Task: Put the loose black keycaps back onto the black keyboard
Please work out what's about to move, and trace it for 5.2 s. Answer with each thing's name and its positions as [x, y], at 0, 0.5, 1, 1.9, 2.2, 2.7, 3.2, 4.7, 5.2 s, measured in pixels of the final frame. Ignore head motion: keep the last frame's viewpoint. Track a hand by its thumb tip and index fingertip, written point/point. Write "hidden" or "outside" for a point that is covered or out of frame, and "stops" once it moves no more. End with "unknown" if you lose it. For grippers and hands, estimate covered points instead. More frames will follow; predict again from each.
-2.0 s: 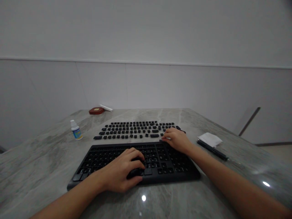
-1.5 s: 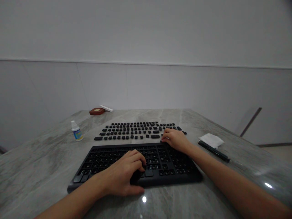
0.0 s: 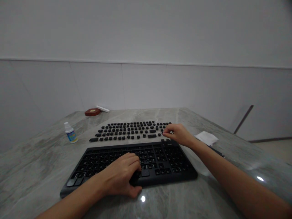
small black keycap: [163, 134] [157, 174] [156, 177] stops
left hand: [136, 186]/[139, 174] [134, 192]/[136, 179] [142, 212]/[159, 185] [145, 198]/[162, 184] [145, 194]/[162, 183] [144, 193]/[161, 182] stops
right hand: [164, 133]/[164, 135] [159, 174]/[161, 175] [159, 183]/[160, 182] [159, 178]/[165, 180] [159, 180]/[165, 179] [159, 177]/[166, 178] [161, 185]/[158, 176] [167, 140]/[164, 139] [164, 142]/[161, 142]

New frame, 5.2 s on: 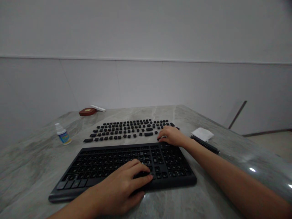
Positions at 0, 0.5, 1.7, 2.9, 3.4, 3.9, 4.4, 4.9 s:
small black keycap: [159, 139] [158, 154] [160, 175] stops
right hand: [160, 140]/[158, 140] [158, 157]/[159, 154] [164, 179]/[167, 179] [165, 178]/[169, 180] [164, 183]/[164, 187] [159, 166]/[170, 168] [157, 177]/[165, 180] [155, 181]/[161, 182]

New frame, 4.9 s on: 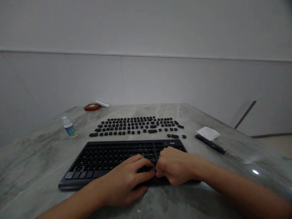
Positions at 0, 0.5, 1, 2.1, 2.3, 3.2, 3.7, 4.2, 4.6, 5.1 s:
small black keycap: [169, 136] [169, 136] [169, 135] [169, 171] stops
left hand: [143, 188]/[158, 180] [143, 186]/[159, 177] [142, 186]/[158, 177] [143, 186]/[159, 178] [143, 186]/[159, 178] [144, 185]/[160, 178] [143, 186]/[159, 178] [143, 186]/[159, 178] [142, 187]/[158, 178] [135, 158]/[134, 140]
right hand: [160, 178]/[165, 179] [172, 134]/[172, 135] [171, 136]/[167, 136] [172, 173]/[170, 174] [172, 172]/[171, 175] [175, 171]/[178, 176] [174, 173]/[175, 174] [171, 171]/[179, 176] [173, 156]/[180, 162] [179, 145]/[193, 154]

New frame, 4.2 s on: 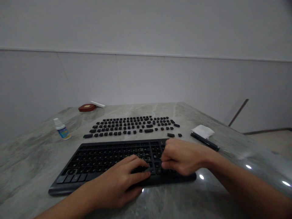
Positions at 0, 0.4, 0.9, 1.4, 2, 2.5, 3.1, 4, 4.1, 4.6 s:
black keyboard: [125, 161] [125, 161] [124, 161] [122, 162] [122, 163] [107, 157] stops
wide black keycap: [171, 135] [171, 135] [171, 135] [171, 134] [169, 129] [161, 146] [153, 159] stops
left hand: [138, 186]/[153, 177] [137, 187]/[153, 177] [130, 158]/[130, 140] [124, 180]/[132, 145] [116, 192]/[134, 144] [101, 184]/[121, 142] [137, 203]/[148, 157] [145, 199]/[155, 163] stops
right hand: [166, 169]/[174, 174] [168, 154]/[175, 160] [174, 143]/[188, 152] [174, 135]/[171, 134] [172, 132]/[169, 130] [159, 150]/[162, 151] [159, 161]/[160, 164] [156, 162]/[159, 165] [156, 161]/[161, 164] [161, 158]/[158, 156]

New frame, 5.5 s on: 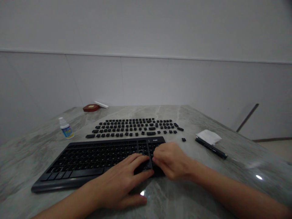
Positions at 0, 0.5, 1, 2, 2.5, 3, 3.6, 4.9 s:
small black keycap: [184, 139] [183, 139] [182, 139] [169, 157] [165, 163] stops
left hand: [144, 203]/[155, 172] [141, 197]/[155, 175] [136, 182]/[150, 172] stops
right hand: [155, 162]/[159, 167] [175, 136]/[177, 139] [184, 143]/[180, 142] [170, 159]/[173, 163] [165, 169]/[172, 172] [170, 164]/[165, 163] stops

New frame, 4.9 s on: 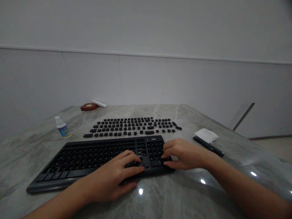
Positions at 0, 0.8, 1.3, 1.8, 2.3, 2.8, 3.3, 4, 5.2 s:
long black keycap: [178, 128] [178, 128] [178, 128] [178, 128] [178, 128] [178, 128] [178, 128] [179, 129] [170, 151]
right hand: [167, 164]/[164, 163] [161, 165]/[167, 169] [166, 156]/[173, 160] [166, 161]/[167, 161] [163, 154]/[170, 158] [162, 165]/[168, 169] [180, 125]/[181, 130] [180, 129]/[179, 130] [170, 155]/[169, 153]

